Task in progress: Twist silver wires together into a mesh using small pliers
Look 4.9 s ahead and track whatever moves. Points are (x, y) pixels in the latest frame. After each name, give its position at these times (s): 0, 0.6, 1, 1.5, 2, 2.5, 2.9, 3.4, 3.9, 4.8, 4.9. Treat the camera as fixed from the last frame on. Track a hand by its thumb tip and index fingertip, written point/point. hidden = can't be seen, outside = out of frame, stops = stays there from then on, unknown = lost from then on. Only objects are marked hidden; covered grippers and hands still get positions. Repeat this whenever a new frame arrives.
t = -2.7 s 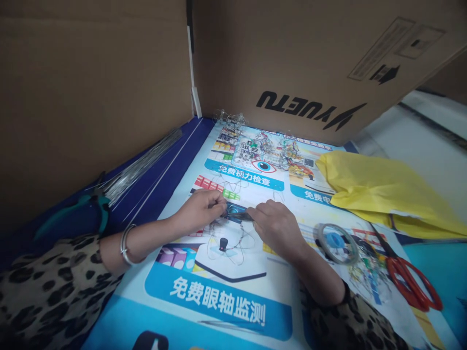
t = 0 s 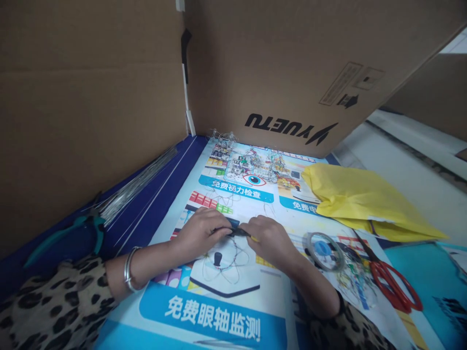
small yellow-handled pliers: (245, 233) (257, 235) (247, 239) stops
left hand: (229, 230)/(231, 231) (228, 227)/(230, 230) (225, 228)/(226, 231) (222, 230)/(222, 233) (222, 230)/(222, 235) (222, 229)/(222, 235) (221, 229)/(223, 235) (221, 229)/(224, 235) (221, 228)/(223, 233) (221, 229)/(221, 237) (222, 230)/(221, 238)
right hand: (251, 236)/(239, 230) (264, 237)/(254, 231) (254, 237)/(252, 240) stops

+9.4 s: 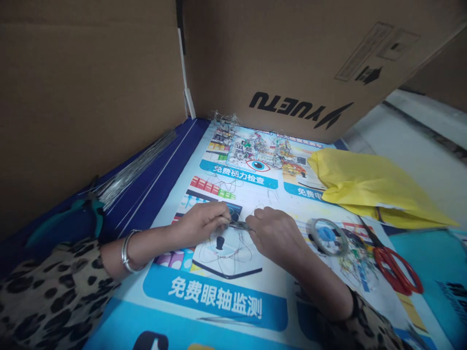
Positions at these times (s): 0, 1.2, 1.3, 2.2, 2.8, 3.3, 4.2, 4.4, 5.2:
small yellow-handled pliers: (247, 227) (250, 226) (250, 227) (252, 223) (260, 232) (258, 232) (251, 231) (247, 228) (263, 240)
left hand: (226, 218)/(226, 227) (224, 219)/(227, 227) (224, 218)/(227, 227) (225, 217)/(225, 225) (223, 215)/(227, 219) (224, 225)/(236, 223) (224, 231)/(231, 230) (226, 227)/(230, 227) (228, 229)/(232, 228)
right hand: (254, 227)/(253, 231) (258, 228)/(256, 231) (258, 228)/(256, 231) (259, 225)/(257, 227) (269, 232)/(269, 238) (268, 233)/(267, 238) (261, 232)/(260, 236) (256, 227)/(254, 231) (267, 243)/(271, 246)

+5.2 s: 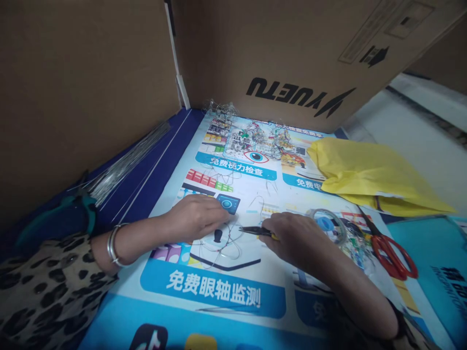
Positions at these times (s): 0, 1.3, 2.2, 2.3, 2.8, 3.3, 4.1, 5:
small yellow-handled pliers: (262, 231) (262, 229) (248, 221) (248, 222) (249, 221) (250, 219) (251, 217) (244, 219)
left hand: (226, 222)/(230, 221) (218, 212)/(222, 215) stops
right hand: (265, 234)/(269, 237) (269, 229)/(270, 235) (259, 222)/(256, 229) (260, 221)/(257, 229) (259, 219)/(258, 228) (260, 217)/(260, 226) (260, 216)/(259, 221) (254, 218)/(251, 223)

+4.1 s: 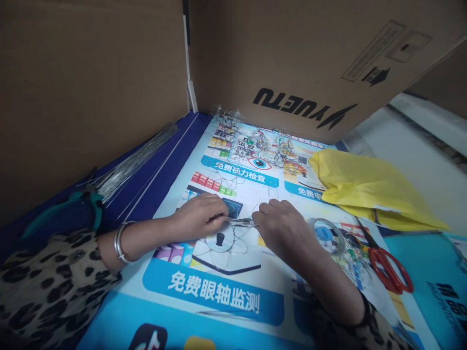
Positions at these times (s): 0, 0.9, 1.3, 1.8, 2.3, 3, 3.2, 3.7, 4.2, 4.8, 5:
small yellow-handled pliers: (252, 223) (246, 224) (247, 224) (248, 224) (247, 225) (243, 225) stops
right hand: (262, 222)/(261, 227) (256, 224)/(253, 229) (258, 225)/(254, 230) (258, 226)/(255, 229) (257, 225)/(254, 229) (253, 224)/(250, 229) stops

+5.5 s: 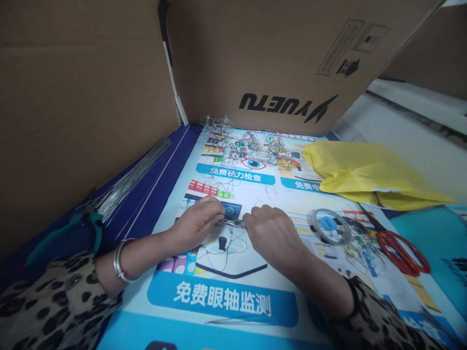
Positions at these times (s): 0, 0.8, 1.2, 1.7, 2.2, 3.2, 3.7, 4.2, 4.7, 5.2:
left hand: (222, 214)/(224, 221) (222, 212)/(222, 220) (221, 211)/(222, 219) (226, 219)/(225, 227) (228, 223)/(225, 229) (226, 218)/(226, 225) (227, 220)/(227, 227) (227, 220)/(227, 226) (226, 219)/(226, 224) (227, 225)/(229, 225)

